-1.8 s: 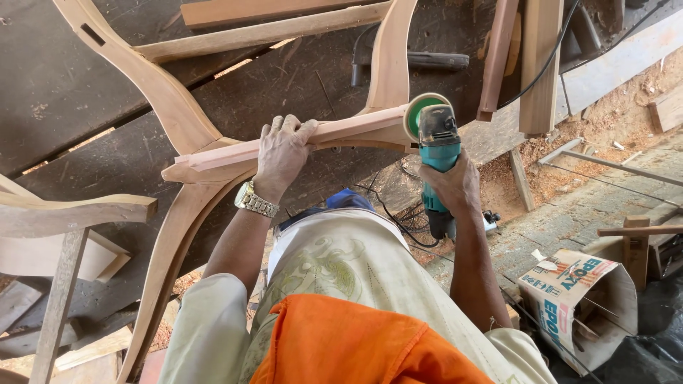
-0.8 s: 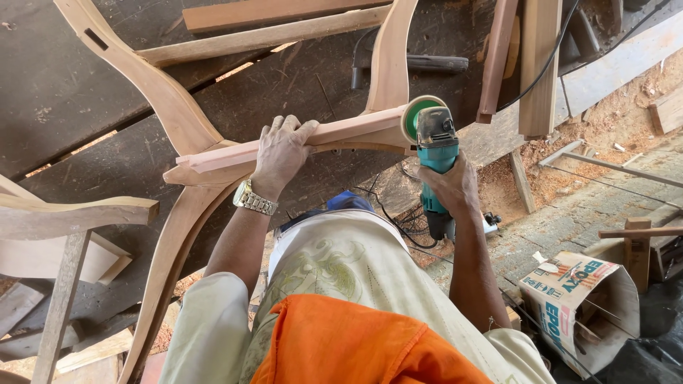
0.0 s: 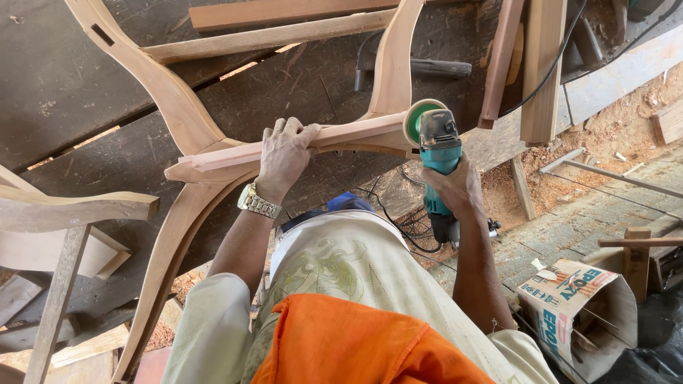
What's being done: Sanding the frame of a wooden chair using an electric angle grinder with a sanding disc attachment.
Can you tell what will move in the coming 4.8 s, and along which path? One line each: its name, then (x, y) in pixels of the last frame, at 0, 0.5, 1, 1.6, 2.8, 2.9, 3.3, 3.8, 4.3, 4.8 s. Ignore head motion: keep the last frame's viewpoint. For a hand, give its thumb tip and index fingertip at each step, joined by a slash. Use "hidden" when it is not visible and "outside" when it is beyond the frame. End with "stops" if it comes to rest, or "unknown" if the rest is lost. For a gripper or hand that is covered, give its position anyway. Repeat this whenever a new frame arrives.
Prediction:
teal angle grinder with green sanding disc: (441, 163) (433, 162) (440, 163) (439, 161) (439, 171) (443, 171) (431, 180) (425, 177) (421, 174) (407, 170)
pale pink wooden rail with tenon ends: (300, 141) (294, 141) (295, 142) (293, 141) (328, 130) (319, 124) (213, 91) (262, 115) (257, 126) (260, 129)
left hand: (312, 151)/(317, 129) (310, 156)/(314, 127) (310, 157)/(313, 126) (310, 159)/(312, 123) (321, 151)/(313, 114) (314, 139)/(307, 122) (250, 89)/(247, 85) (279, 116)/(284, 139) (274, 144)/(277, 112) (277, 143)/(280, 115)
right hand: (421, 175)/(440, 159) (416, 174)/(435, 156) (421, 174)/(440, 158) (419, 173)/(437, 157) (423, 174)/(432, 158) (426, 174)/(437, 158) (418, 181)/(428, 169) (403, 183)/(417, 170) (400, 179)/(416, 166) (389, 178)/(409, 164)

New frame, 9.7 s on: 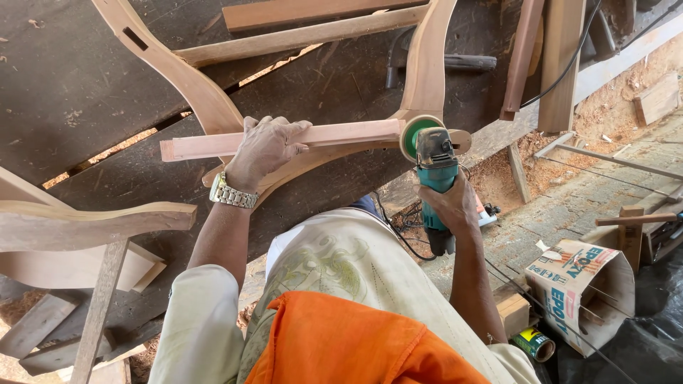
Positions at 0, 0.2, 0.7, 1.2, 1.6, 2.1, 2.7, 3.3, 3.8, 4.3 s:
teal angle grinder with green sanding disc: (437, 179) (435, 179) (435, 179) (433, 179) (430, 178) (431, 177) (429, 175) (435, 172) (432, 170) (468, 186)
left hand: (306, 153)/(308, 126) (306, 154)/(307, 126) (306, 154)/(308, 125) (306, 155)/(309, 126) (306, 157)/(310, 128) (306, 155)/(309, 126) (307, 153)/(309, 125) (306, 143)/(305, 121) (306, 143)/(306, 118) (309, 126)/(291, 133)
right hand: (417, 191)/(435, 173) (416, 191)/(434, 172) (415, 189)/(432, 172) (414, 191)/(431, 175) (412, 189)/(432, 173) (414, 187)/(430, 172) (411, 187)/(428, 171) (415, 184)/(433, 166) (413, 183)/(432, 165) (450, 188)/(459, 178)

